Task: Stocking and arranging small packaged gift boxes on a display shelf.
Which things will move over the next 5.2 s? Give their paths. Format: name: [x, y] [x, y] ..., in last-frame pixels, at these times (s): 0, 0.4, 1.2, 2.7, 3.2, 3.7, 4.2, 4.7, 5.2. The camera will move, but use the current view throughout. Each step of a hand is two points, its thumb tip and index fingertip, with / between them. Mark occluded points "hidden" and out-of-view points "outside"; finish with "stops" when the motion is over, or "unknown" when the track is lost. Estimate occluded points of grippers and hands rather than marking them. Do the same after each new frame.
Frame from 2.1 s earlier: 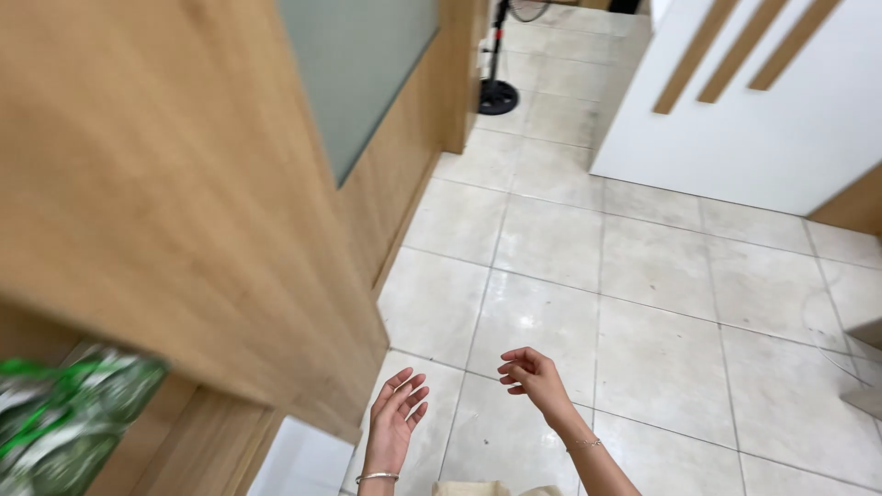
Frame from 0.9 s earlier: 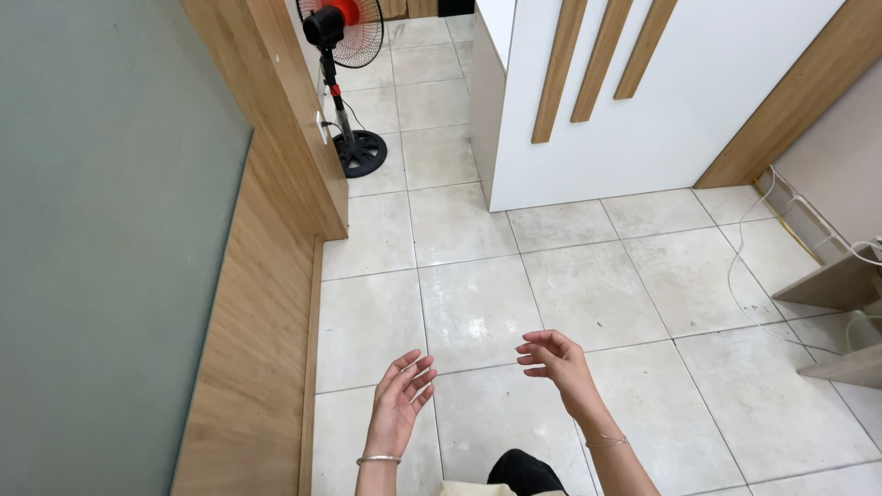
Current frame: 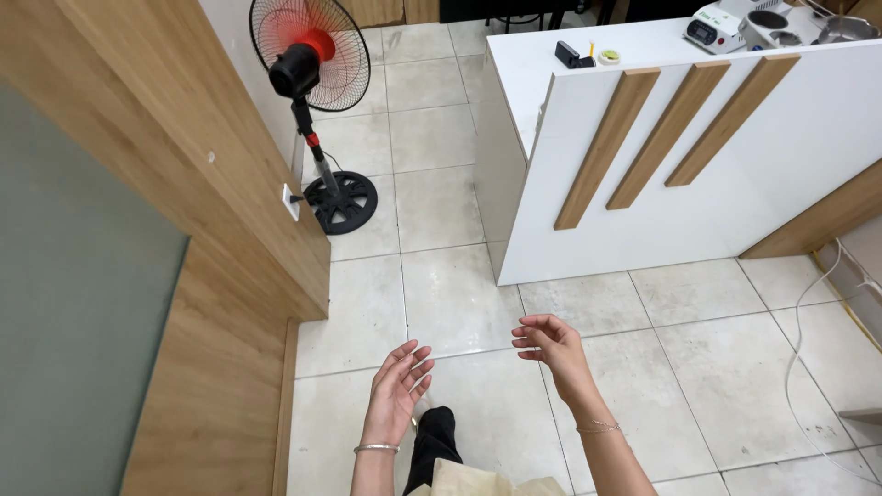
left hand: [406, 358]/[414, 344] [373, 218]/[381, 213] [386, 40]/[391, 42] outside outside outside outside outside outside
right hand: [530, 328]/[522, 322] [487, 205]/[482, 204] [455, 33]/[452, 34] outside outside outside outside outside outside

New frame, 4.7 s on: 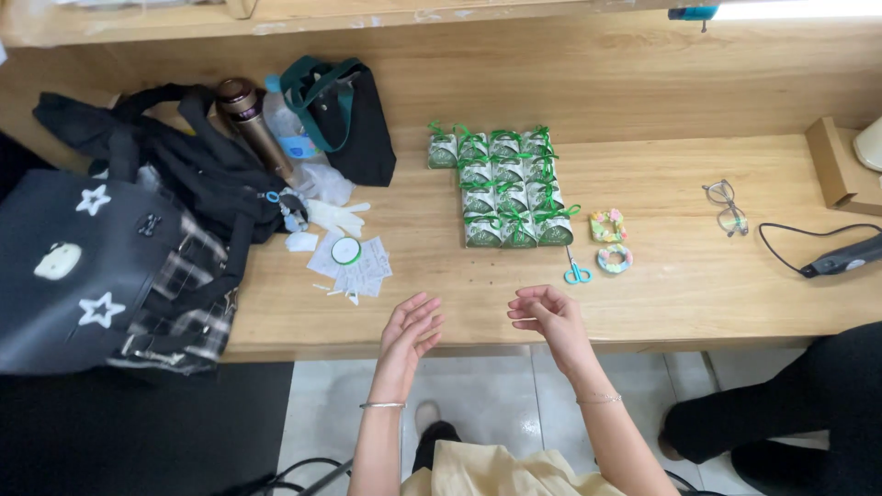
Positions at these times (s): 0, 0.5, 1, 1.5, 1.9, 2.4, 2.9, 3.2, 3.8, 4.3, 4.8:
green and white gift box with ribbon: [442, 150] [442, 150] [461, 172] [456, 177] [455, 194] [515, 270] [463, 298] [428, 422] outside outside outside
left hand: [424, 318]/[425, 296] [435, 185]/[432, 175] [458, 158]/[457, 145] [443, 171]/[446, 160] [446, 185]/[441, 183] [497, 268]/[489, 261] [482, 303]/[419, 280] [467, 445]/[356, 467] outside outside outside
right hand: [528, 299]/[520, 295] [512, 232]/[506, 227] [515, 248]/[508, 243] [522, 254]/[515, 247] [526, 244]/[522, 230] [538, 262]/[502, 246] [476, 279]/[443, 285] [426, 381]/[390, 406] outside outside outside

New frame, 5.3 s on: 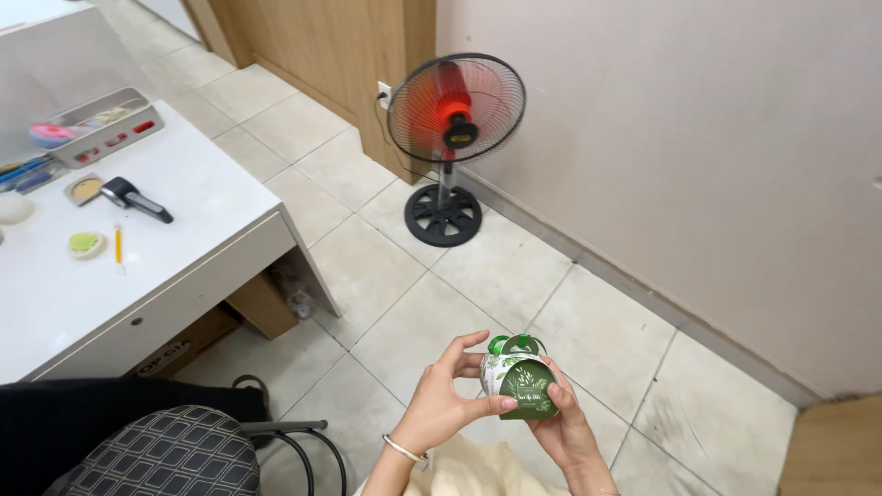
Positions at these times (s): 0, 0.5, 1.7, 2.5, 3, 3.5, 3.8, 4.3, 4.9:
green and white gift box with ribbon: [518, 380] [454, 239] [288, 62] outside outside outside outside outside outside
left hand: [514, 407]/[486, 332] [448, 241]/[422, 223] [281, 63]/[256, 66] outside outside outside outside outside outside
right hand: [556, 385]/[527, 357] [476, 232]/[457, 237] [300, 51]/[295, 65] outside outside outside outside outside outside

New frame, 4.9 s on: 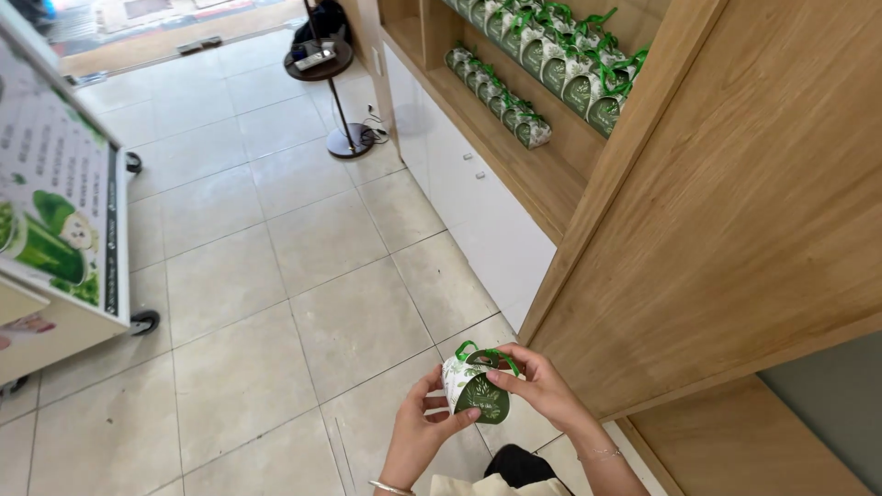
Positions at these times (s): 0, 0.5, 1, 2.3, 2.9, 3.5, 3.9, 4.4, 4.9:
green and white gift box with ribbon: [477, 387] [489, 221] [537, 162] hidden [554, 146] hidden hidden hidden hidden
left hand: [477, 413]/[445, 369] [480, 237]/[469, 219] [512, 181]/[515, 176] [557, 188]/[561, 194] [512, 277]/[517, 288] [476, 428]/[479, 443] outside outside outside
right hand: [490, 375]/[482, 360] [498, 222]/[503, 196] [536, 168]/[552, 152] [567, 186]/[576, 182] [506, 308]/[512, 312] outside outside outside outside

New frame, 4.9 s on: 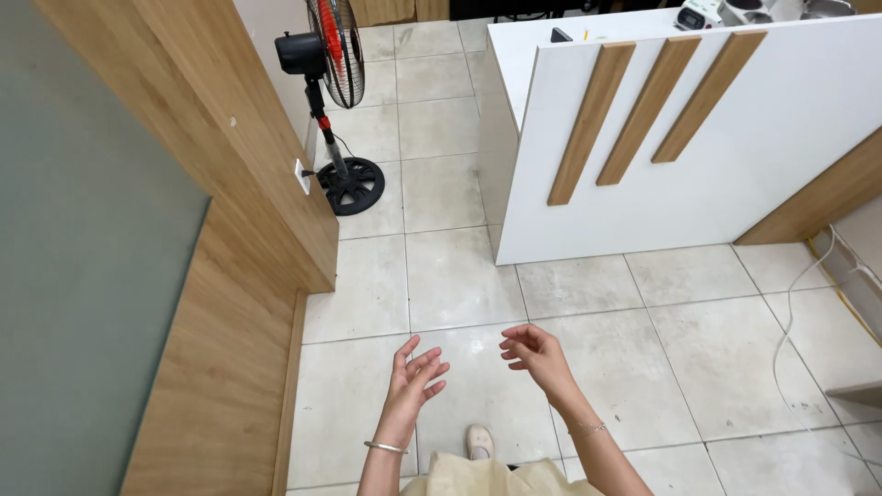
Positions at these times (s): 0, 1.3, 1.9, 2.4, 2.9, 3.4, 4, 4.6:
left hand: [431, 362]/[419, 342] [393, 77]/[388, 81] outside/[401, 8] outside outside outside outside outside
right hand: [514, 345]/[505, 340] [449, 87]/[446, 88] [468, 8]/[465, 7] outside outside outside outside outside

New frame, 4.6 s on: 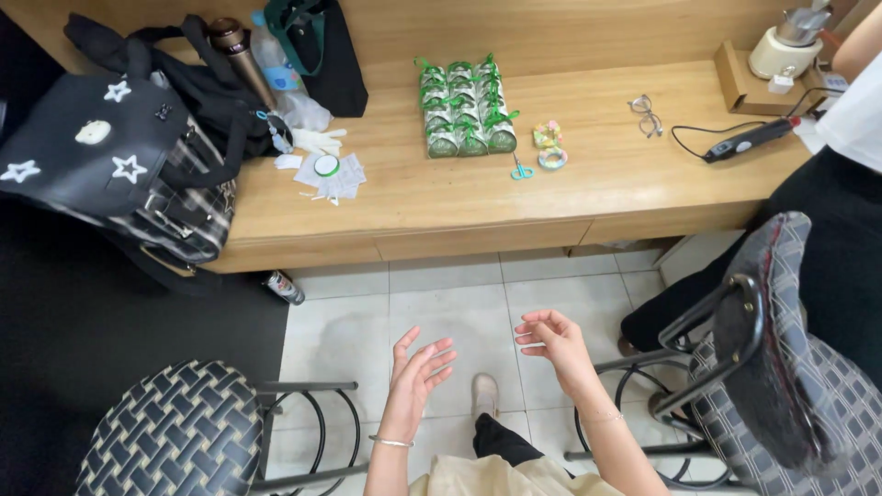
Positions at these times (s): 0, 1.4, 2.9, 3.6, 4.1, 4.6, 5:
green and white gift box with ribbon: [441, 142] [449, 142] [435, 161] [379, 257] [370, 451] outside outside
left hand: [427, 351]/[420, 331] [444, 159]/[442, 135] [439, 158]/[410, 160] [407, 259]/[366, 283] [410, 454]/outside outside outside
right hand: [535, 326]/[526, 320] [478, 157]/[473, 156] [449, 160]/[431, 161] [388, 239]/[359, 253] [360, 418]/[335, 444] outside outside

